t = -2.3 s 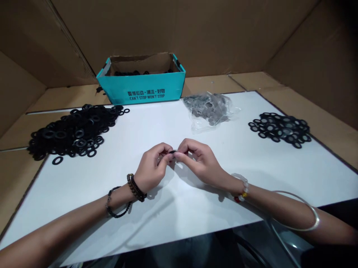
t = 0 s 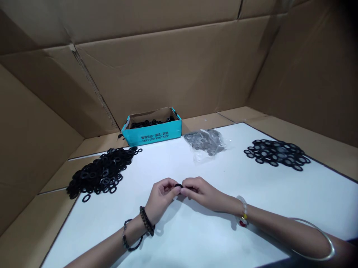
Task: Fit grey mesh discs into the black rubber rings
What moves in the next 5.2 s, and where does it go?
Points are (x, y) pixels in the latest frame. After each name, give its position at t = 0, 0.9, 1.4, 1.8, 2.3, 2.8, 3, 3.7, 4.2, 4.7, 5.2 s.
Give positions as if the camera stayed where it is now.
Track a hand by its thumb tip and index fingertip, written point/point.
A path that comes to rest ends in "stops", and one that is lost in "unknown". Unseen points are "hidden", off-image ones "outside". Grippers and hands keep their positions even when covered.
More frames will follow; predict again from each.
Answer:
black rubber ring: (178, 187) (178, 182) (180, 181) (179, 182) (179, 183) (179, 182) (179, 182) (179, 183) (177, 184) (176, 184) (191, 159)
grey mesh disc: hidden (178, 184) (180, 182) (179, 182) (179, 183) (179, 182) (179, 182) (179, 183) (177, 184) (176, 184) (191, 159)
left hand: (183, 188)/(179, 190) (182, 184)/(177, 180) (180, 183)/(174, 176) (180, 184)/(174, 175) (181, 184)/(174, 175) (179, 184)/(170, 173) (179, 184)/(168, 173) (179, 183)/(168, 174) (178, 183)/(169, 174) (178, 183)/(168, 174) (164, 170)/(160, 168)
right hand: (182, 191)/(190, 199) (183, 185)/(177, 178) (184, 184)/(177, 179) (182, 184)/(173, 178) (182, 184)/(171, 179) (184, 185)/(173, 179) (184, 185)/(173, 179) (182, 188)/(178, 179) (185, 186)/(173, 175) (180, 189)/(174, 178) (194, 160)/(194, 155)

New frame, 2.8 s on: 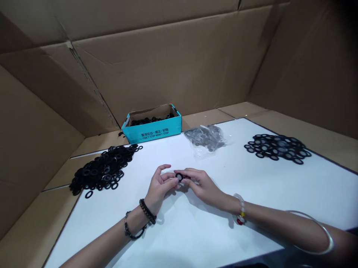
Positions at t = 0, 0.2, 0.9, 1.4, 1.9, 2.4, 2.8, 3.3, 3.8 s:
black rubber ring: (179, 177) (179, 177) (179, 178) (177, 178) (176, 178) (190, 155) (264, 138) hidden hidden
grey mesh disc: (179, 177) (179, 177) (179, 178) (177, 178) (176, 178) (190, 155) hidden hidden hidden
left hand: (179, 179)/(170, 168) (179, 179)/(168, 169) (178, 178)/(168, 169) (178, 178)/(169, 170) (178, 178)/(168, 170) (164, 166)/(161, 164) (133, 152)/(132, 147) (130, 149)/(129, 147) (163, 157)/(161, 151)
right hand: (183, 179)/(173, 174) (183, 180)/(173, 174) (181, 183)/(177, 174) (185, 180)/(173, 170) (180, 184)/(174, 173) (194, 156)/(194, 150) (265, 135)/(264, 138) (250, 128)/(261, 129) (213, 149)/(215, 151)

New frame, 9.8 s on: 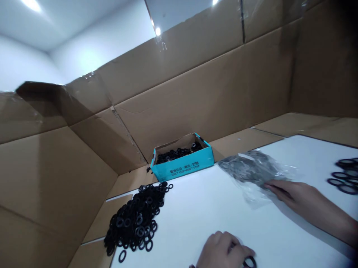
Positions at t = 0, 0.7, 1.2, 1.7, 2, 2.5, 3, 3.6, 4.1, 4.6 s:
black rubber ring: (249, 262) (250, 261) (250, 262) (249, 260) (248, 260) (249, 261) (249, 261) (250, 260) (230, 233) (239, 244)
grey mesh disc: hidden hidden hidden hidden hidden hidden (268, 175) (266, 194) (241, 238) (242, 249)
left hand: outside/(252, 249) (242, 264)/(258, 259) (243, 265)/(261, 260) (244, 263)/(258, 256) (244, 262)/(258, 256) (244, 262)/(258, 256) (244, 263)/(258, 256) (245, 263)/(258, 255) (234, 241)/(229, 230) (245, 255)/(236, 238)
right hand: (266, 187)/(263, 188) (267, 182)/(264, 184) (264, 186)/(262, 184) (266, 184)/(261, 181) (267, 181)/(264, 180) (267, 179)/(264, 178) (267, 176)/(266, 173) (265, 196)/(269, 189) (247, 240)/(244, 238) (246, 252)/(251, 246)

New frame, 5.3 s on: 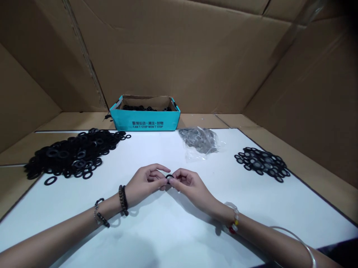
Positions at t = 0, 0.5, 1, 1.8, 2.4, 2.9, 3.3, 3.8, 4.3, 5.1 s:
black rubber ring: (169, 178) (170, 181) (171, 180) (167, 181) (168, 181) (167, 182) (168, 181) (168, 181) (168, 182) (166, 187)
grey mesh disc: (169, 180) hidden hidden hidden (171, 179) (167, 184) (167, 184) (168, 183) (168, 183) (166, 188)
left hand: (169, 181)/(170, 176) (172, 185)/(169, 187) (169, 181)/(167, 183) (169, 181)/(167, 183) (169, 183)/(168, 187) (170, 183)/(168, 183) (170, 183)/(167, 184) (171, 183)/(168, 184) (173, 185)/(167, 186) (172, 193)/(167, 189)
right hand: (170, 180)/(173, 183) (170, 178)/(172, 182) (173, 181)/(174, 186) (168, 185)/(174, 189) (172, 183)/(177, 191) (173, 181)/(174, 188) (170, 186)/(173, 196) (171, 182)/(173, 192) (171, 180)/(173, 191) (170, 187)/(173, 198)

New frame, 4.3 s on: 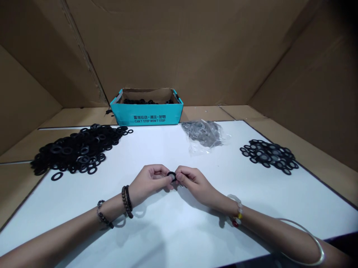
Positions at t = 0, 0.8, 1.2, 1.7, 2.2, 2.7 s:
left hand: (177, 179)/(171, 180) (176, 186)/(171, 183) (177, 183)/(173, 181) (176, 183)/(175, 173) (172, 181)/(170, 173) (172, 180)/(168, 164)
right hand: (175, 174)/(177, 185) (174, 181)/(177, 192) (176, 174)/(177, 185) (175, 171)/(179, 184) (180, 169)/(177, 175) (175, 178)/(170, 173)

